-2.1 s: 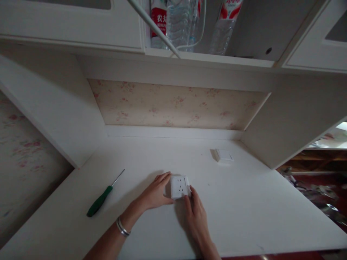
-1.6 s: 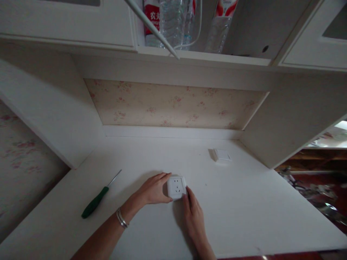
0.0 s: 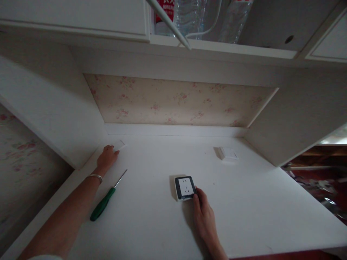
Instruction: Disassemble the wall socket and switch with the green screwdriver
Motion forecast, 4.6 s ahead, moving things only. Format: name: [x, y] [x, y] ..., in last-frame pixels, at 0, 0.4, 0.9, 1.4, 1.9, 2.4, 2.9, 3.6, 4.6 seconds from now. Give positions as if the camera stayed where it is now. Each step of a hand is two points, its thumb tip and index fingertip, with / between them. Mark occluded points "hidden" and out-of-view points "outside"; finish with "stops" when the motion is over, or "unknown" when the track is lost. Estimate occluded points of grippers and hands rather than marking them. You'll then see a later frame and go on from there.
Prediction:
green-handled screwdriver: [108, 196] [108, 197] [147, 214] [222, 211] [220, 182] [206, 177] [202, 176] [200, 175] [200, 173]
white socket back box: [179, 198] [182, 199] [182, 199] [182, 199] [188, 199] [187, 198] [187, 199] [187, 198] hidden
left hand: [118, 150]/[114, 147] [112, 191]/[107, 186] [146, 219]/[147, 225] [188, 218]/[194, 211] [185, 201]/[179, 176] [183, 200]/[179, 177] stops
right hand: [196, 197]/[195, 190] [202, 201]/[200, 196] [177, 255]/[170, 227] [216, 216]/[220, 202] [239, 168]/[230, 170] [219, 162]/[212, 166] [205, 161]/[202, 164] [192, 158]/[195, 163] [197, 174]/[197, 164]

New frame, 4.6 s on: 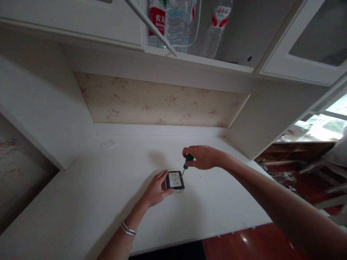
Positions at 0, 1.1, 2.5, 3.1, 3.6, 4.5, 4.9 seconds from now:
right hand: [185, 163]/[185, 156] [186, 155]/[185, 155] [185, 157]/[187, 158] [184, 165]/[181, 158] [186, 159]/[183, 159] [186, 162]/[183, 162] [188, 164]/[182, 162]

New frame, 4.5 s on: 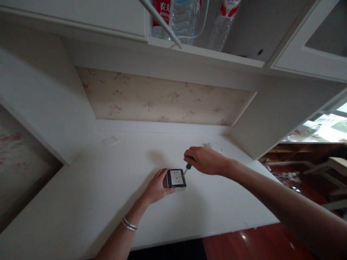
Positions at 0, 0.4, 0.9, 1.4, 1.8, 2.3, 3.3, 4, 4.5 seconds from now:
green-handled screwdriver: [189, 166] [190, 166] [190, 168] [184, 160] [179, 165] [176, 165] stops
right hand: [189, 160]/[186, 160] [191, 163]/[184, 160] [189, 164]/[188, 161] [188, 154]/[186, 154] [180, 159]/[180, 160] [171, 158]/[175, 158] [176, 157]/[176, 159] stops

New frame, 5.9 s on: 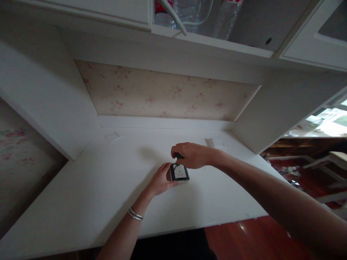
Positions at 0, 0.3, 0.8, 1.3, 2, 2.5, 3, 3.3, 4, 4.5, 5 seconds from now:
right hand: [180, 161]/[174, 159] [174, 153]/[177, 148] [169, 153]/[171, 150] [171, 151]/[170, 150] [171, 152]/[175, 150] [175, 154]/[169, 151] [169, 159]/[170, 154] [172, 161]/[168, 153] [173, 158]/[169, 151] [172, 153]/[170, 153] [173, 160]/[166, 152]

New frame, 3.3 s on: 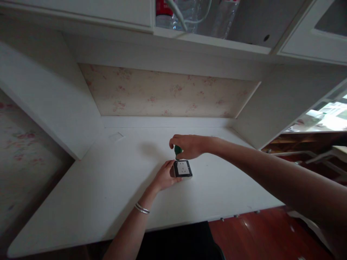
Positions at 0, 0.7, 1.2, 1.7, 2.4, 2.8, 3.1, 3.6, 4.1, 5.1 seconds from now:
green-handled screwdriver: [178, 152] [179, 151] [179, 154] [180, 152] [180, 153] [181, 154] [180, 154] [180, 156] [180, 155] [200, 154]
right hand: [176, 157]/[171, 150] [176, 154]/[172, 148] [175, 149]/[173, 150] [177, 156]/[170, 148] [179, 156]/[170, 147] [177, 156]/[173, 149] [179, 160]/[169, 149] [175, 150]/[175, 149] [180, 157]/[170, 151] [206, 153]/[201, 150]

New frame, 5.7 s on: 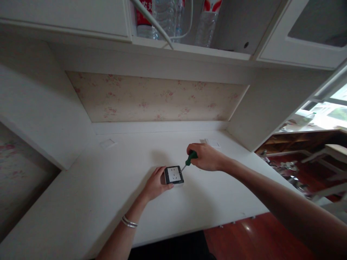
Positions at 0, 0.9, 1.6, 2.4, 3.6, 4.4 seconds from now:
green-handled screwdriver: [189, 161] [188, 160] [202, 172] [192, 174] [193, 178] [193, 178]
dark-rimmed socket module: [174, 175] [174, 174] [175, 175] [174, 171] [156, 169] [157, 169]
white socket back box: [176, 185] [176, 185] [178, 185] [178, 183] [175, 170] [175, 170]
left hand: [172, 185]/[168, 168] [172, 185]/[168, 167] [174, 188]/[169, 170] [172, 183]/[168, 165] [152, 174]/[150, 162] [151, 175]/[154, 167]
right hand: [195, 160]/[190, 157] [186, 160]/[187, 158] [207, 173]/[208, 174] [196, 174]/[194, 172] [164, 171]/[165, 166] [165, 172]/[165, 165]

